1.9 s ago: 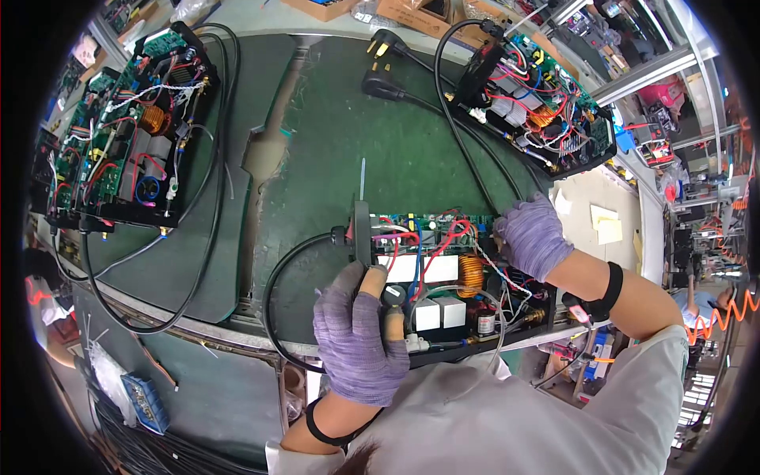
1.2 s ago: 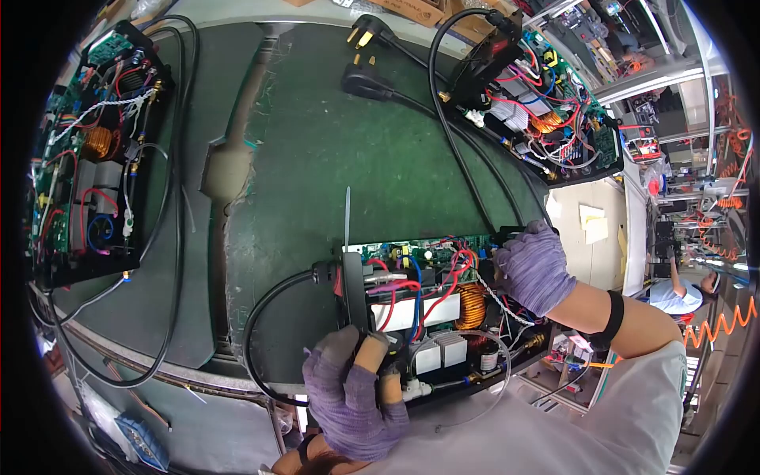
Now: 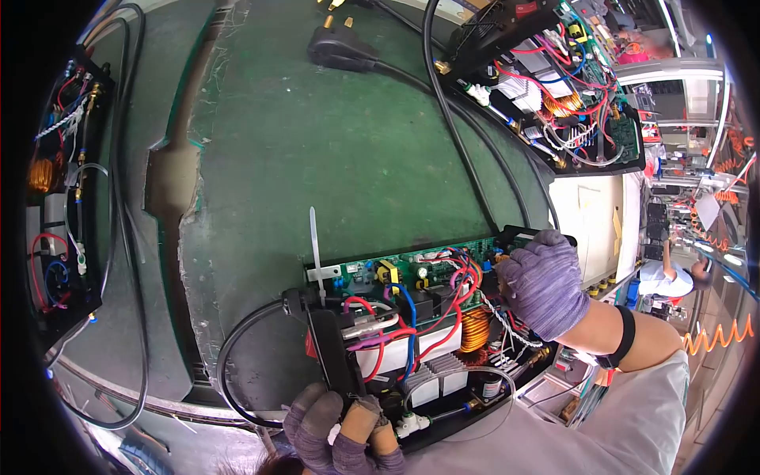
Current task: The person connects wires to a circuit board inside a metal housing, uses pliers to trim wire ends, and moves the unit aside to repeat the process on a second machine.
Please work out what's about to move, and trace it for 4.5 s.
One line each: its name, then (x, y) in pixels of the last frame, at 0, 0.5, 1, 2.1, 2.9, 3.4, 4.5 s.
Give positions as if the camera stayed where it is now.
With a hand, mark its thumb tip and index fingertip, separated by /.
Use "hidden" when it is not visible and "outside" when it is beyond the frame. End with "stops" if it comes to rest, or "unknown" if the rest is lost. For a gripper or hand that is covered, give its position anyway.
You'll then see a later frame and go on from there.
open black machine chassis with circuit boards: (425, 338) (427, 339) (454, 346) (454, 320) (454, 306) (454, 306) (457, 315)
left hand: (372, 423)/(361, 400) (375, 425)/(369, 401) (389, 402)/(311, 363) (439, 433)/outside (556, 373)/(570, 351) (584, 387)/(609, 370) (564, 303)/(574, 283)
right hand: (511, 288)/(507, 276) (514, 284)/(512, 276) (568, 272)/(558, 238) (578, 292)/(627, 252) (625, 383)/(586, 380) (599, 370)/(589, 359) (580, 312)/(613, 275)

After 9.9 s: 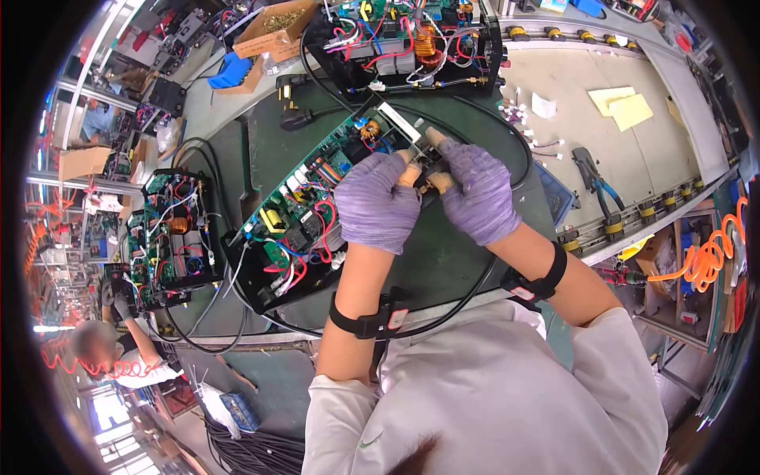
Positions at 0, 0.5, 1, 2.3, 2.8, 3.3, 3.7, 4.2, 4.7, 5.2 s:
open black machine chassis with circuit boards: (327, 208) (321, 207) (325, 206) (376, 211) (392, 212) (392, 212) (392, 212) (390, 221) stops
blue-handled needle-nose pliers: (597, 183) (597, 183) (597, 183) (597, 183) (597, 183) (595, 182) (601, 195) (501, 167) (457, 168) (429, 110)
left hand: (412, 169)/(407, 156) (411, 168)/(403, 153) (418, 177)/(414, 164) (304, 312)/(311, 290) unknown
right hand: (439, 175)/(434, 132) (437, 175)/(431, 132) (445, 179)/(435, 135) (426, 122)/(420, 96) unknown

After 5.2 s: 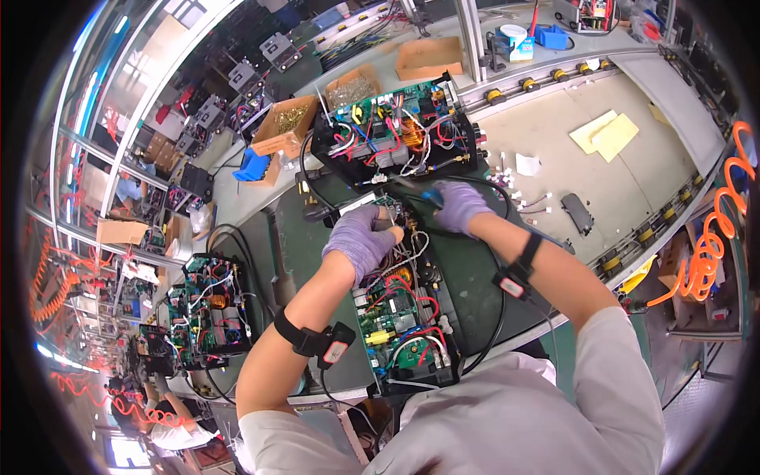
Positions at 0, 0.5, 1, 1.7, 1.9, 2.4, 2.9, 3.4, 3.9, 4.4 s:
blue-handled needle-nose pliers: (427, 195) (405, 202) (402, 202) (442, 216) (446, 216) (573, 195) (462, 243) (411, 248) stops
right hand: (437, 212)/(437, 193) (422, 216)/(414, 198) (418, 214)/(407, 199) (460, 225)/(450, 207) (466, 227)/(457, 209) (589, 214)/(586, 193) (469, 276)/(461, 247) (406, 278)/(411, 264) (408, 275)/(405, 260) (404, 275)/(400, 259)

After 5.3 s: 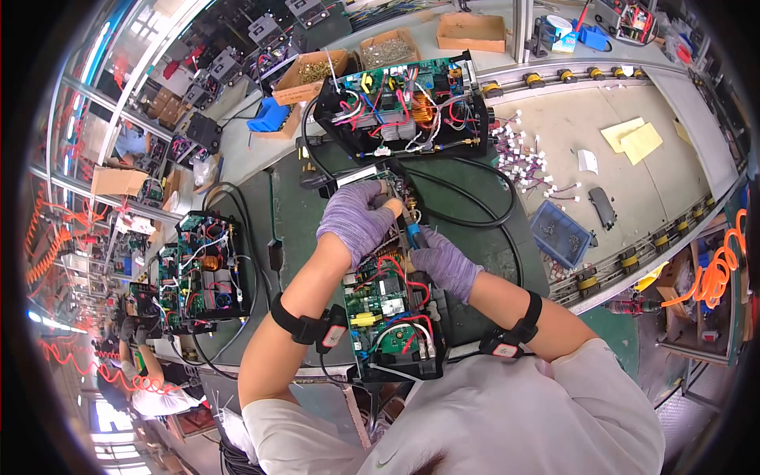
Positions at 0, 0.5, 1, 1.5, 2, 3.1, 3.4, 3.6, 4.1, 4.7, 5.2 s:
left hand: (397, 205)/(387, 199) (398, 205)/(385, 198) (398, 205)/(386, 200) (399, 205)/(387, 196) (375, 182)/(363, 156) (381, 185)/(371, 158) stops

